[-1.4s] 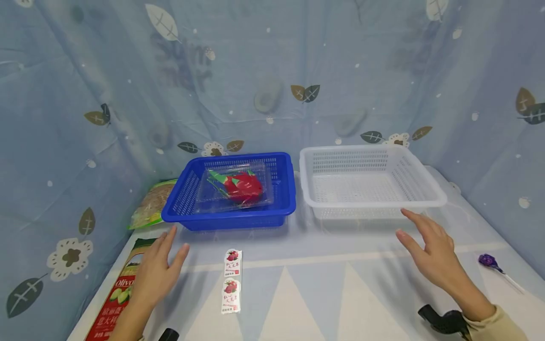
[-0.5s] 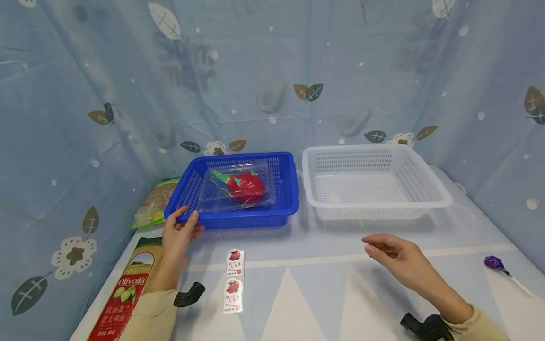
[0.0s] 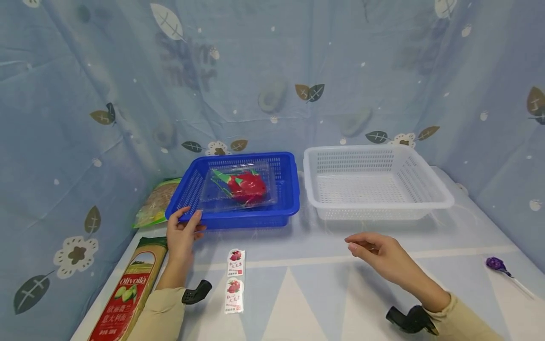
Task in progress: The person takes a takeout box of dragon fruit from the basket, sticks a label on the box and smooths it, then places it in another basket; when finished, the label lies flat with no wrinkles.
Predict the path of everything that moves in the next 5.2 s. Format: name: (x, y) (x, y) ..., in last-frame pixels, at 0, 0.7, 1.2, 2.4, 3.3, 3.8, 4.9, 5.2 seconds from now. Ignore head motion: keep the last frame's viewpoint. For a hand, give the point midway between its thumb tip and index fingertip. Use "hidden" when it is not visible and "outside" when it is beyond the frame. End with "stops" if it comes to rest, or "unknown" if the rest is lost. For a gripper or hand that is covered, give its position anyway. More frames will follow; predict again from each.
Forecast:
clear takeout box of dragon fruit: (240, 187) (240, 187) (240, 187) (238, 187) (235, 188) (234, 188) (259, 164) (268, 166)
right hand: (345, 244) (300, 189) (265, 167) (250, 174) (250, 175) (248, 173) (280, 148) (294, 149)

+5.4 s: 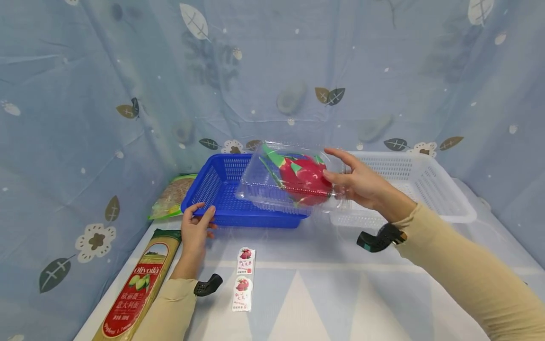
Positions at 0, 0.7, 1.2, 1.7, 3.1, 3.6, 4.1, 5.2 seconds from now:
clear takeout box of dragon fruit: (292, 178) (325, 242) (346, 263) (357, 269) (357, 273) (357, 270) stops
left hand: (205, 205) (205, 205) (205, 205) (205, 205) (207, 207) (207, 207) (206, 206) (235, 251)
right hand: (323, 161) (359, 226) (375, 247) (384, 253) (384, 255) (381, 253) (379, 249) (407, 269)

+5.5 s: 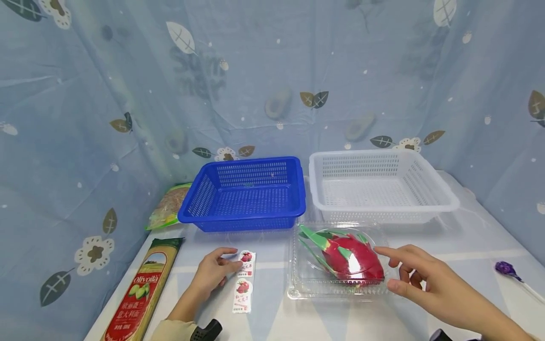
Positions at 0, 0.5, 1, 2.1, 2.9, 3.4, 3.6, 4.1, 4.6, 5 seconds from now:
white dragon fruit label: (246, 263) (255, 266) (249, 270) (280, 288) (281, 292) (280, 292) stops
clear backing strip with a dragon fruit label: (244, 283) (252, 286) (250, 293) (280, 312) (284, 317) (282, 317) (282, 316) (275, 317) stops
left hand: (237, 258) (247, 261) (242, 263) (274, 280) (276, 282) (275, 285) (274, 287) (271, 287) (270, 279) (269, 279)
right hand: (380, 268) (363, 281) (348, 283) (285, 278) stops

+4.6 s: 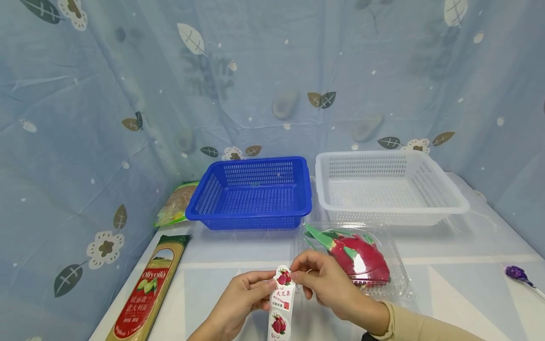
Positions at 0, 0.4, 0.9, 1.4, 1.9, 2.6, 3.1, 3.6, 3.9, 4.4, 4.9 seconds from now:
white dragon fruit label: (284, 288) (282, 289) (280, 292) (279, 292) (277, 284) (297, 273) (337, 262) (363, 248) (367, 246) (368, 246) (371, 241)
clear backing strip with a dragon fruit label: (280, 314) (279, 314) (281, 316) (277, 318) (282, 305) (268, 301) (261, 290) (254, 279) (251, 276) (251, 271) (251, 271)
left hand: (276, 278) (275, 277) (271, 272) (270, 277) (269, 275) (259, 270) (258, 267) (250, 258) (248, 255) (256, 241) (314, 247)
right hand: (287, 276) (286, 277) (283, 281) (282, 281) (281, 282) (302, 266) (340, 251) (366, 236) (369, 238) (372, 237) (374, 232)

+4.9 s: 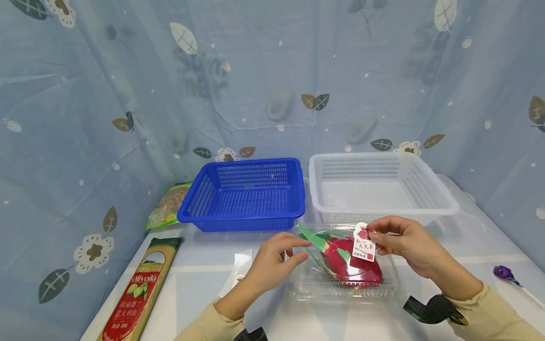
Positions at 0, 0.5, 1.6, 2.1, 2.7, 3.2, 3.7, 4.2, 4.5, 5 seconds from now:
left hand: (307, 249) (339, 250) (344, 256) (349, 261) (350, 265) (350, 258) (350, 247) stops
right hand: (366, 234) (362, 232) (357, 238) (357, 239) (358, 241) (355, 242) (360, 250) stops

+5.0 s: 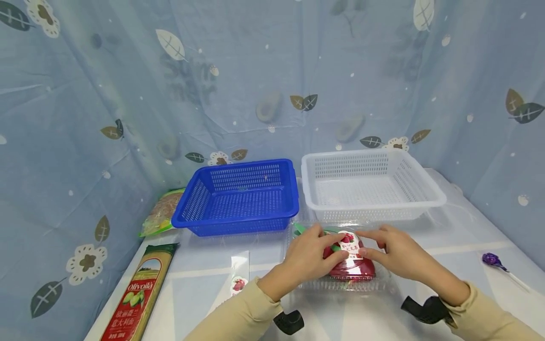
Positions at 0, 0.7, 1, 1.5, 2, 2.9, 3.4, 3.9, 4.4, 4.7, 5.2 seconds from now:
left hand: (344, 246) (301, 236) (293, 238) (293, 240) (297, 243) (301, 246) (301, 247) (301, 245) (300, 248) (298, 252) (296, 254)
right hand: (354, 243) (367, 236) (371, 230) (385, 205) (383, 198) (382, 201) stops

